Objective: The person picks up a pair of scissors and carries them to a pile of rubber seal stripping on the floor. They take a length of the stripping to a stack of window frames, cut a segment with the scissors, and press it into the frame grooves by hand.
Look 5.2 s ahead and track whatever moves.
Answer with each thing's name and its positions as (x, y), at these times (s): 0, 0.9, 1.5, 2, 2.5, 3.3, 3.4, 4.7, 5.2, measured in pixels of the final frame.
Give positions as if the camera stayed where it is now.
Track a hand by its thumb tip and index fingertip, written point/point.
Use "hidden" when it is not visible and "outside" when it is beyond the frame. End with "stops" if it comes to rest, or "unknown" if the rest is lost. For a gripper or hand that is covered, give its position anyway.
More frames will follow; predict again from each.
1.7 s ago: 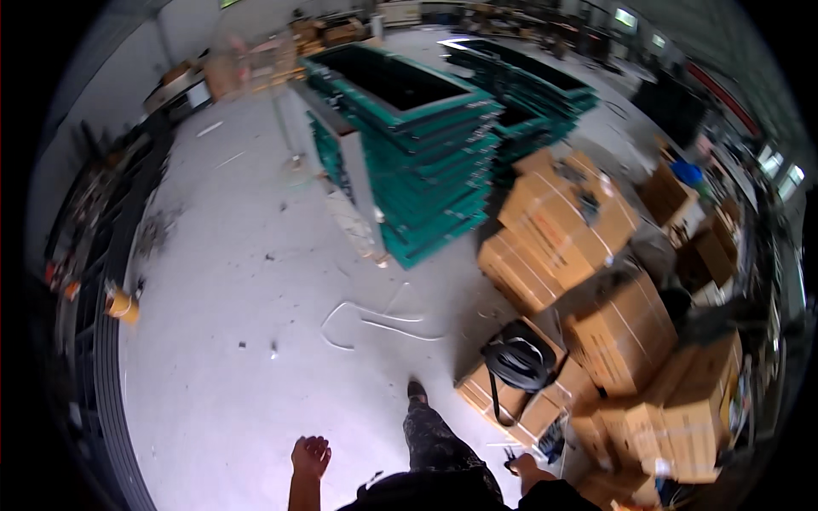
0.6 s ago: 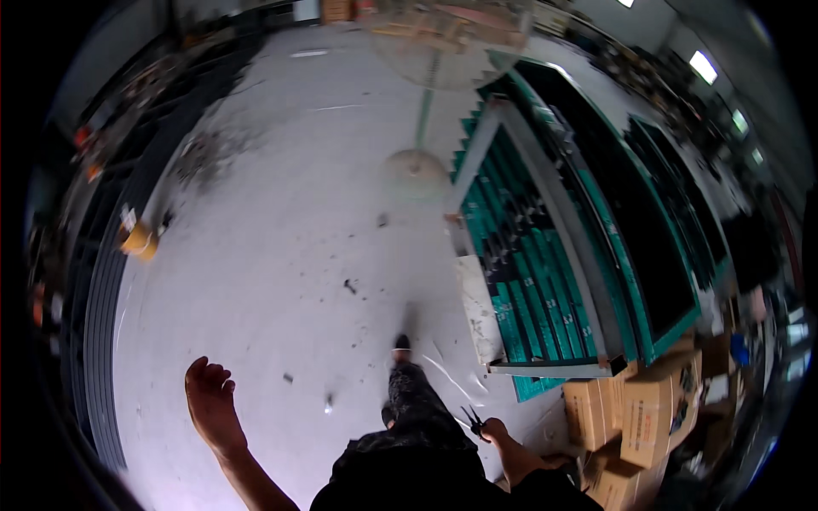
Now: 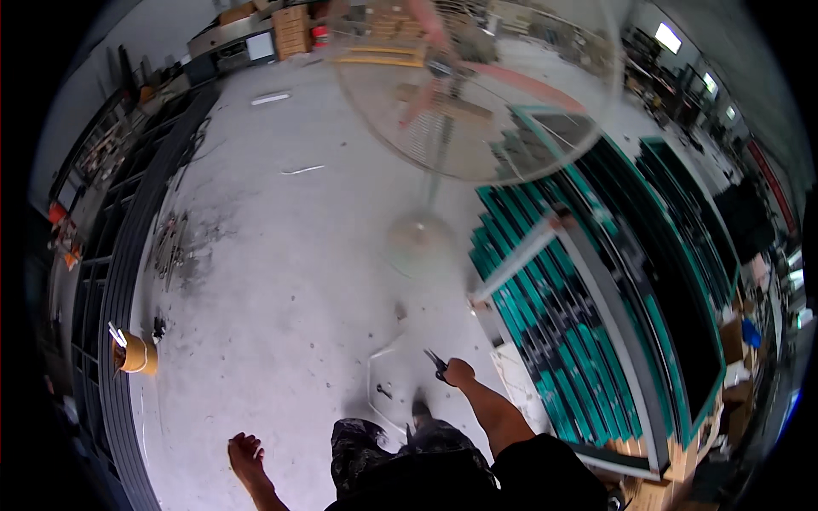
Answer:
black-handled scissors: (438, 367) (365, 257) (345, 137) (362, 166) (419, 79) (472, 100) (480, 98) (594, 88) (601, 93)
black-handled scissors: (436, 364) (366, 196) (344, 136) (386, 102) (418, 78) hidden hidden (595, 87) (602, 92)
left hand: (231, 439)/(242, 433) (208, 187)/(215, 190) (261, 100)/(266, 104) (334, 63)/(336, 67) (381, 50)/(383, 53) (473, 38)/(473, 42) (477, 38)/(477, 41) (550, 45)/(552, 48) (575, 50)/(575, 52)
right hand: (439, 372)/(450, 370) (359, 256)/(374, 259) (340, 138)/(351, 142) (362, 161)/(365, 170) (416, 79)/(419, 83) (469, 98)/(468, 103) (478, 95)/(478, 100) (592, 87)/(593, 89) (590, 90)/(592, 93)

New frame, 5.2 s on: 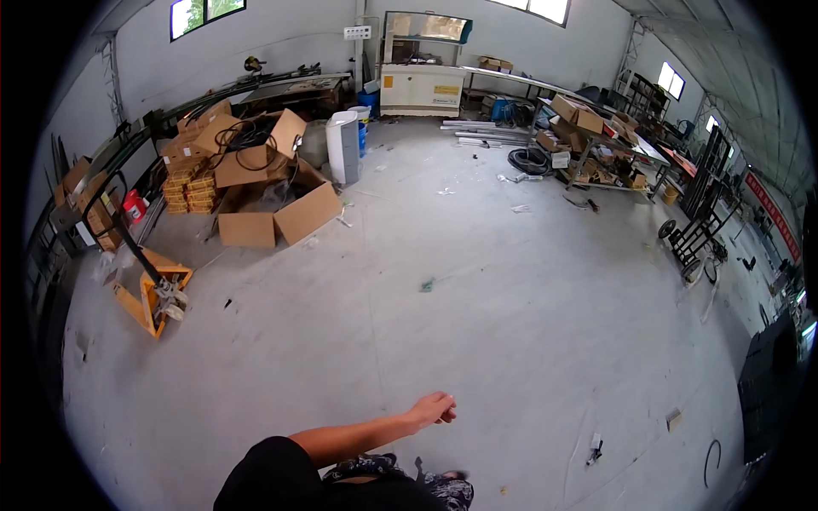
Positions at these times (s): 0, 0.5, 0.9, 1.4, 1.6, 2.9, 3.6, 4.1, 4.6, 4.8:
black-handled scissors: (527, 502) (573, 444) (635, 358) (649, 352) (652, 351) (674, 223) hidden hidden hidden hidden
black-handled scissors: (532, 499) (575, 442) (637, 357) hidden hidden hidden hidden hidden hidden hidden
left hand: (449, 396)/(452, 406) (578, 321)/(580, 332) (635, 225)/(642, 232) (698, 200)/(695, 201) (710, 187)/(706, 186) (695, 150)/(691, 150) (685, 141)/(683, 143) (692, 143)/(690, 144) (689, 143)/(689, 145) (687, 147)/(685, 150)
right hand: outside (578, 448)/(582, 453) (632, 359)/(635, 366) (629, 369)/(630, 378) (649, 344)/(651, 353) (672, 222)/(673, 226) (666, 225)/(668, 228) (671, 206)/(673, 209) stops

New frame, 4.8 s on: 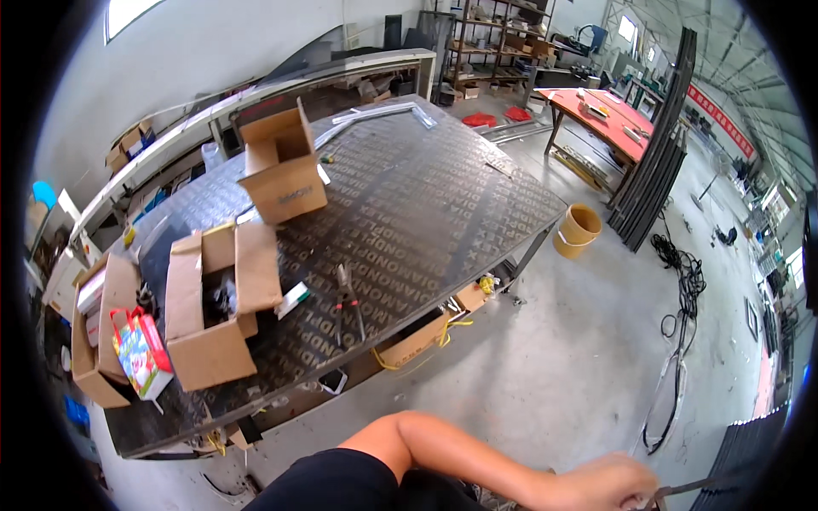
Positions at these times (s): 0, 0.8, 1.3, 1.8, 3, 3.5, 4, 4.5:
black-handled scissors: hidden (561, 245) (538, 196) (659, 294) (664, 247) (633, 249) (623, 300) (622, 293)
black-handled scissors: hidden (559, 242) (598, 268) (598, 268) (598, 268) (598, 268) (586, 281) (607, 288)
left hand: outside/(616, 506) (598, 234)/(597, 248) (607, 184)/(608, 193) (647, 203)/(648, 211) (670, 215)/(665, 220) (631, 246)/(632, 250) (615, 298)/(617, 304) (617, 291)/(618, 295)
right hand: (490, 483)/(500, 486) (567, 254)/(569, 252) (540, 198)/(538, 193) (657, 287)/(657, 290) (664, 245)/(662, 245) (643, 244)/(641, 242) (586, 289)/(588, 287) (606, 301)/(604, 301)

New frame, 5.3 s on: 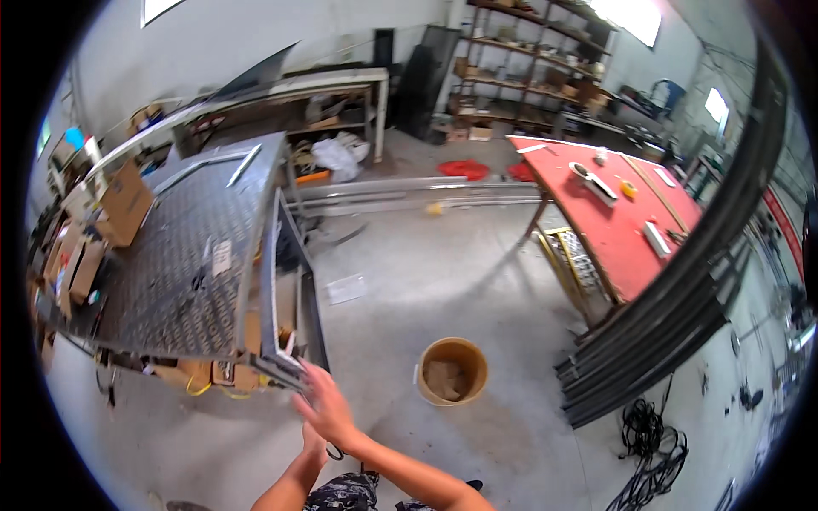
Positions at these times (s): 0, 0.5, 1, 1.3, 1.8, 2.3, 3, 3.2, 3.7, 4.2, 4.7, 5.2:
black-handled scissors: (334, 448) (518, 454) (616, 509) (642, 485) (683, 465) (729, 425) (689, 445) (696, 431) (712, 425) (707, 403) (718, 388) (708, 433)
left hand: (321, 410)/(328, 413) (527, 437)/(526, 445) (630, 495)/(623, 503) (654, 475)/(649, 481) (699, 430)/(692, 438) (736, 379)/(732, 384) (747, 346)/(745, 348) (747, 356)/(745, 358) (757, 386)/(756, 385) (754, 422)/(754, 418) (747, 444)/(747, 440) (742, 455)/(743, 450)
right hand: (295, 396)/(304, 362) outside outside (643, 492)/(644, 489) (682, 465)/(678, 469) (729, 419)/(727, 423) (690, 442)/(687, 446) (699, 427)/(694, 432) (714, 421)/(710, 423) (709, 400)/(709, 397) (720, 387)/(719, 382) (709, 434)/(710, 431)

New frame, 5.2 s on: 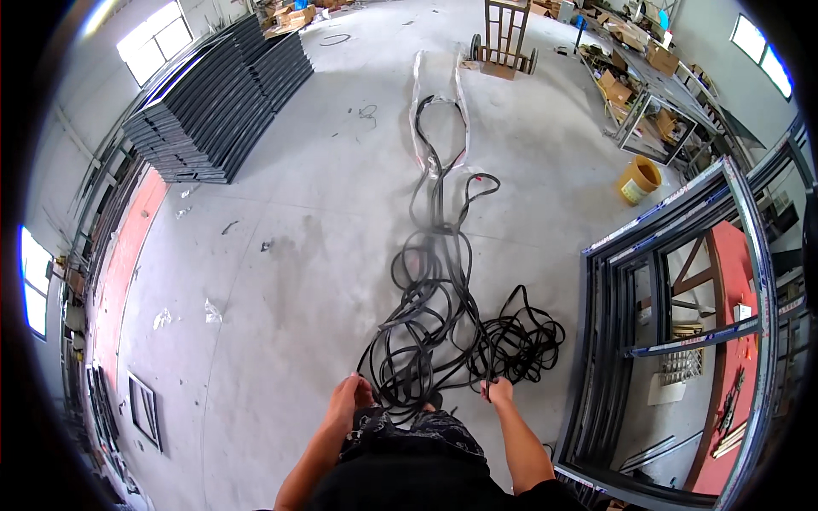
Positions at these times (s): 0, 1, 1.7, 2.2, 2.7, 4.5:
black-handled scissors: (488, 381) (422, 243) (373, 254) (332, 244) (205, 348) (171, 271)
long black rubber seal strip: (414, 201) (414, 201) (381, 238) (366, 211) (337, 261) (236, 280)
left hand: (354, 373)/(367, 388) (285, 253)/(288, 259) (303, 242)/(303, 251) (326, 216)/(326, 231) (346, 210)/(345, 222) (98, 202)/(102, 201)
right hand: (482, 381)/(484, 388) (423, 248)/(429, 242) (375, 261)/(383, 258) (316, 236)/(333, 244) (209, 325)/(220, 338) (167, 263)/(172, 271)

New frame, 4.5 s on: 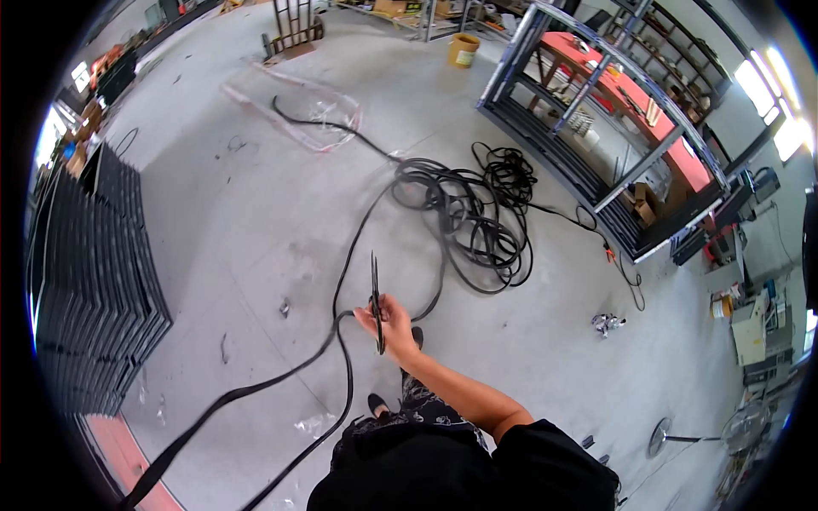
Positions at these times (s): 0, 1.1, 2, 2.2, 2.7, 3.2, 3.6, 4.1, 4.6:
black-handled scissors: (377, 307) (523, 307) (480, 263) (472, 253) (467, 188) (450, 174) (431, 179) (464, 175) (475, 200)
long black rubber seal strip: (330, 339) (379, 224) stops
tangled bundle of black rubber seal stripping: (467, 217) (467, 217) (467, 217) (467, 217) (467, 217) (467, 217) (445, 223) (448, 224) (445, 246)
right hand: (357, 313)/(371, 313) (513, 308)/(519, 313) (471, 263)/(477, 270) (466, 254)/(473, 261) (464, 188)/(471, 192) (454, 178)/(458, 176) (438, 180)/(438, 181) (466, 179)/(470, 178) (473, 201)/(478, 201)

